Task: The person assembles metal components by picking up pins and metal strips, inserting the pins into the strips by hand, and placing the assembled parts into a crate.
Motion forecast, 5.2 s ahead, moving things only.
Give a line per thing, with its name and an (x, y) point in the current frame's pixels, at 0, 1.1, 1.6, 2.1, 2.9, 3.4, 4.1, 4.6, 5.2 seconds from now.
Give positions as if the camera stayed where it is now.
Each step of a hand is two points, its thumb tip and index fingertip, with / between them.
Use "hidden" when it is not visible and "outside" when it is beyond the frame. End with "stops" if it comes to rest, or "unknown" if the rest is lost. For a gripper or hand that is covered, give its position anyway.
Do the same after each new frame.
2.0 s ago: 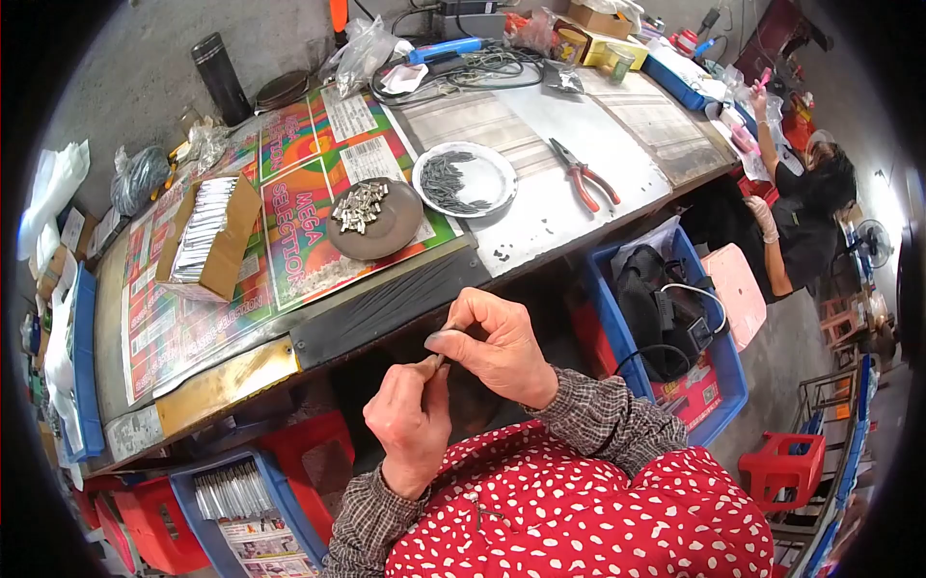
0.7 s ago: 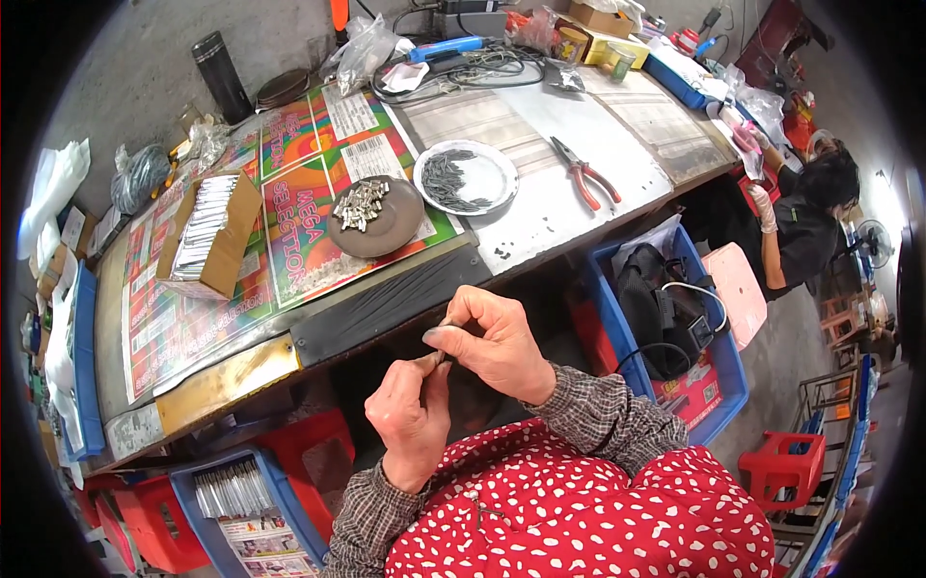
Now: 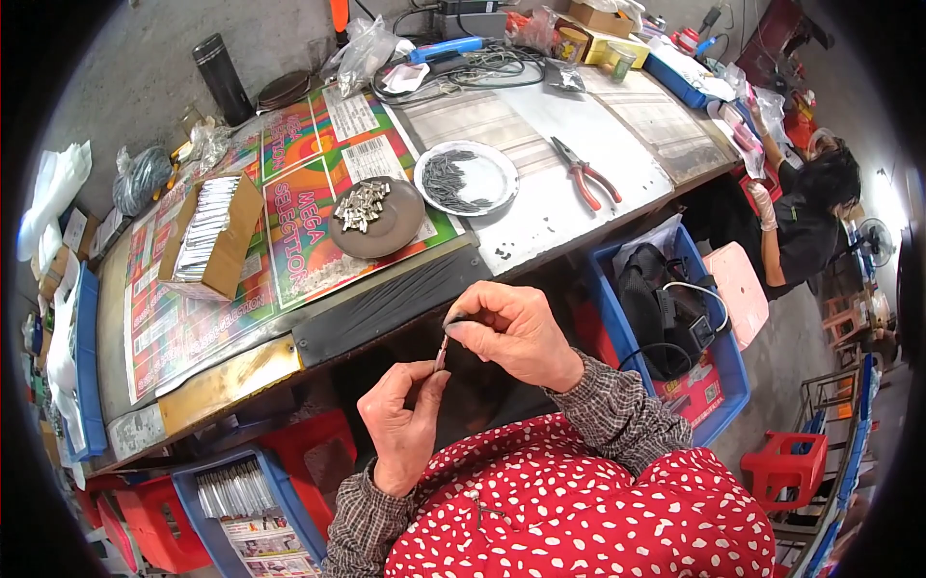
slim silver metal barrel: (441, 357) (461, 370) (243, 451) (207, 497) hidden hidden hidden hidden hidden
left hand: (443, 375)/(436, 369) (464, 381)/(452, 374) (248, 464)/(245, 463) (220, 499)/(218, 499) (184, 345)/(179, 338) (187, 259)/(187, 251) (190, 278)/(187, 270) (185, 276)/(179, 272) (169, 280)/(169, 278)
right hand: (454, 327)/(453, 325) (459, 345)/(471, 351) (461, 328)/(462, 328) (447, 336)/(449, 333) (447, 332)/(452, 334) (444, 331)/(447, 332) (443, 330)/(446, 330) (445, 300)/(449, 297) (489, 199)/(485, 195)

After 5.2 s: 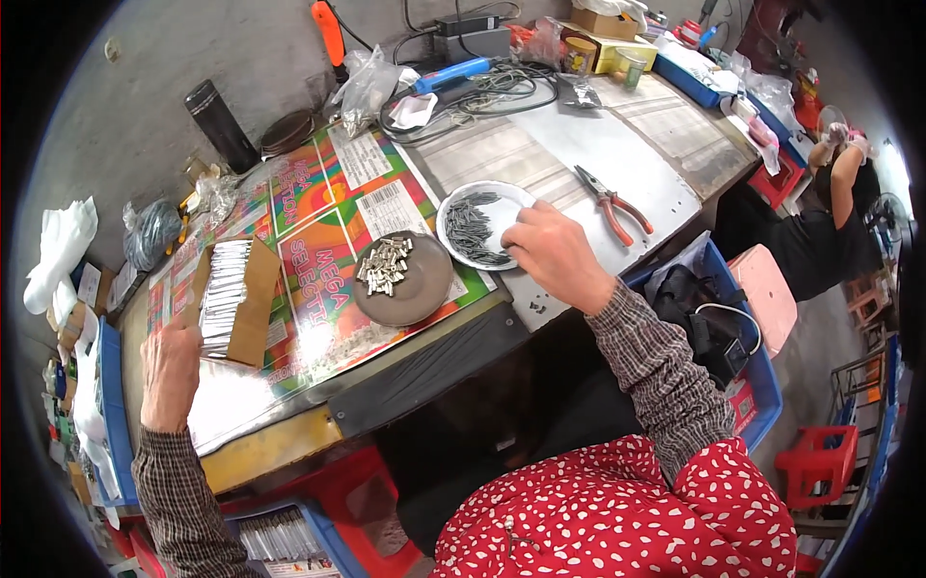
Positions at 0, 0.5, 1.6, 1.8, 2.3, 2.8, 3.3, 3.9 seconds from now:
slim silver metal barrel: hidden (236, 353) (484, 429) (518, 501) hidden hidden hidden hidden
thin dark gray pin: hidden hidden (512, 342) (516, 352) (517, 370) (515, 369) (510, 372) (508, 373)
left hand: (193, 348)/(193, 346) (225, 372)/(225, 364) (480, 443)/(481, 434) (499, 490)/(505, 484) outside outside stops
right hand: (517, 245)/(513, 241) (508, 237)/(512, 236) (524, 352)/(517, 339) (526, 361)/(521, 349) (528, 379)/(521, 367) (527, 377)/(521, 365) (523, 381)/(515, 368) (518, 381)/(511, 369)

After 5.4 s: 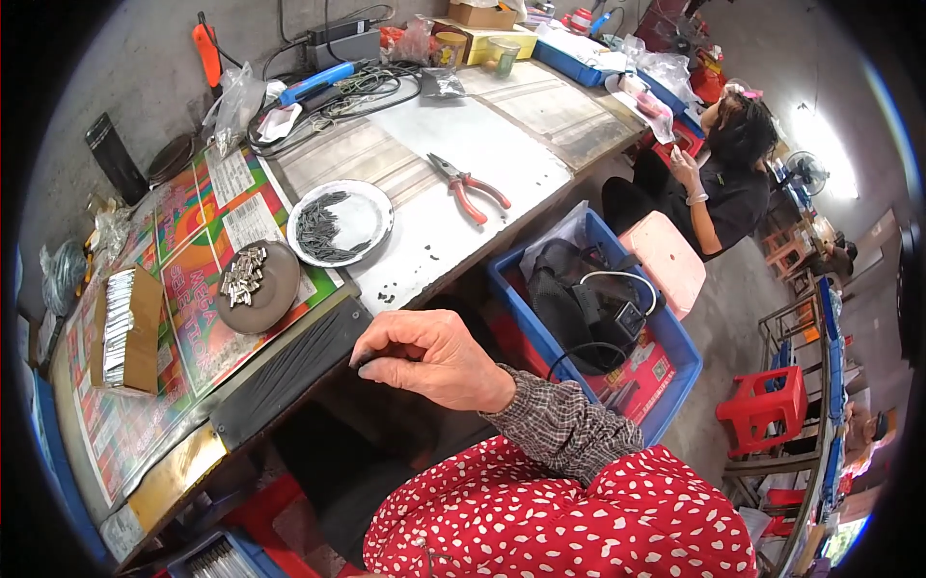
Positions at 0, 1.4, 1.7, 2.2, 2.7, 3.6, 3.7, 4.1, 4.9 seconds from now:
slim silver metal barrel: hidden (389, 447) (383, 447) (378, 446) (360, 434) (313, 426) (315, 426) (318, 426) (324, 426)
thin dark gray pin: (356, 367) (390, 421) (376, 440) (371, 438) (351, 426) (315, 405) stops
left hand: outside (385, 473)/(381, 465) (386, 457)/(377, 451) (381, 454)/(373, 446) (363, 443)/(354, 440) (317, 436)/(308, 433) (317, 436)/(309, 433) unknown
right hand: (369, 373)/(360, 361) (391, 407)/(382, 396) (384, 419)/(375, 409) (375, 419)/(367, 410) (355, 417)/(353, 408) (268, 276)/(267, 268) (268, 275)/(268, 268) (276, 273)/(275, 266) (320, 360)/(306, 346)

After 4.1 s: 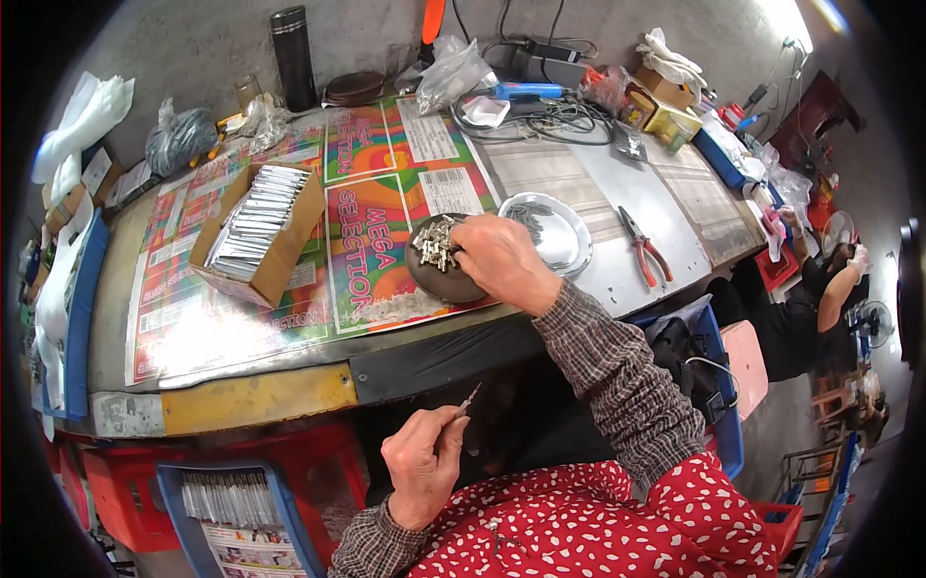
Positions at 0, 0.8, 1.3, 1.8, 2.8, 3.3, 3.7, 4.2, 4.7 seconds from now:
slim silver metal barrel: (465, 409) (472, 411) (506, 424) (514, 430) (518, 435) (513, 427) (525, 433) (508, 422) (511, 431)
thin dark gray pin: (475, 389) (480, 389) (517, 404) hidden hidden hidden hidden hidden hidden
small silver metal tip: hidden (503, 345) (537, 398) (534, 422) (522, 428) hidden hidden hidden hidden
right hand: (464, 251)/(464, 244) (509, 351)/(507, 334) (548, 391)/(541, 379) (541, 410)/(538, 402) (527, 418)/(528, 414) (518, 416)/(531, 412) (536, 416)/(538, 415) (511, 406)/(525, 406) (522, 417)/(532, 414)

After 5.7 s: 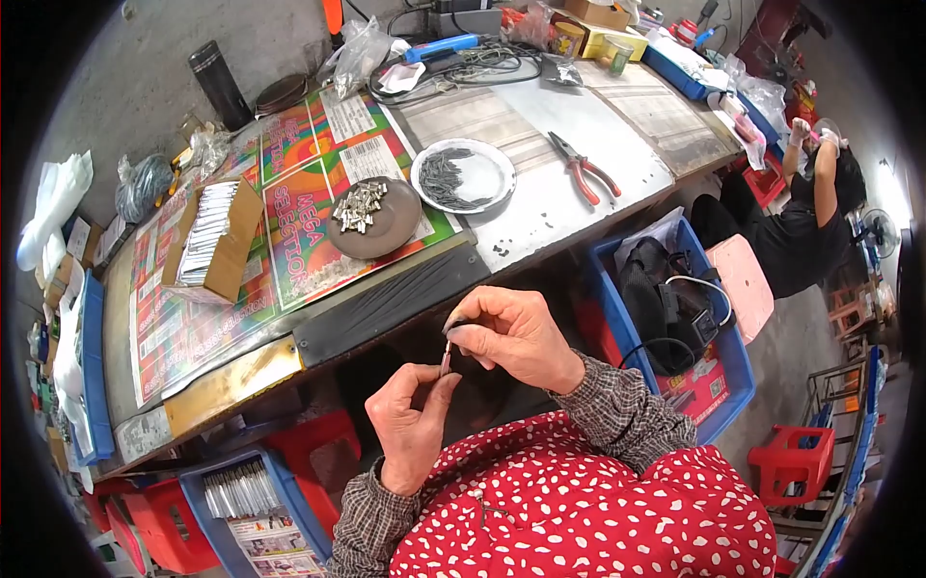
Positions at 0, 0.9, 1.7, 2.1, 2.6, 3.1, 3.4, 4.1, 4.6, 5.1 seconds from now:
slim silver metal barrel: (446, 361) (449, 364) (449, 373) (245, 464) hidden hidden hidden hidden hidden hidden
left hand: (451, 376)/(441, 376) (453, 383)/(443, 383) (438, 393)/(428, 386) (253, 471)/(248, 471) (213, 496)/(214, 498) (183, 420)/(179, 411) (177, 291)/(176, 285) (193, 271)/(192, 265) (183, 272)/(185, 270) (170, 280)/(168, 273)
right hand: (455, 334)/(450, 330) (467, 327)/(465, 325) (460, 349)/(462, 344) (468, 328)/(472, 325) (456, 341)/(461, 340) (439, 349)/(446, 346) (447, 343)/(454, 340) (439, 328)/(446, 321) (498, 211)/(497, 204) (487, 196)/(488, 198)

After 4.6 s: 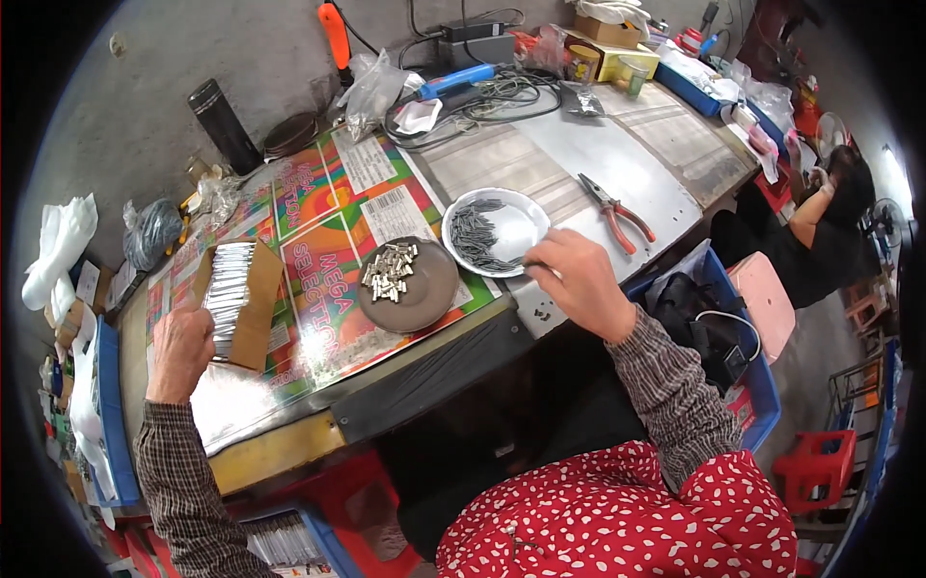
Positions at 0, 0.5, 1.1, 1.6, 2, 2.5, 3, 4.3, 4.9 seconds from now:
slim silver metal barrel: hidden hidden (247, 385) (370, 416) (447, 440) hidden hidden hidden hidden
thin dark gray pin: hidden hidden hidden hidden hidden (529, 281) (543, 329) (525, 369) (526, 372)
left hand: (203, 336)/(205, 333) (190, 346)/(188, 340) (245, 400)/(240, 387) (366, 435)/(359, 428) (446, 463)/(439, 452) outside/(524, 571) outside outside outside
right hand: (534, 269)/(533, 261) (519, 248)/(520, 251) (518, 250)/(521, 253) (520, 242)/(522, 238) (529, 231)/(527, 219) (536, 292)/(530, 261) (550, 337)/(545, 318) (535, 372)/(530, 364) (536, 376)/(533, 369)

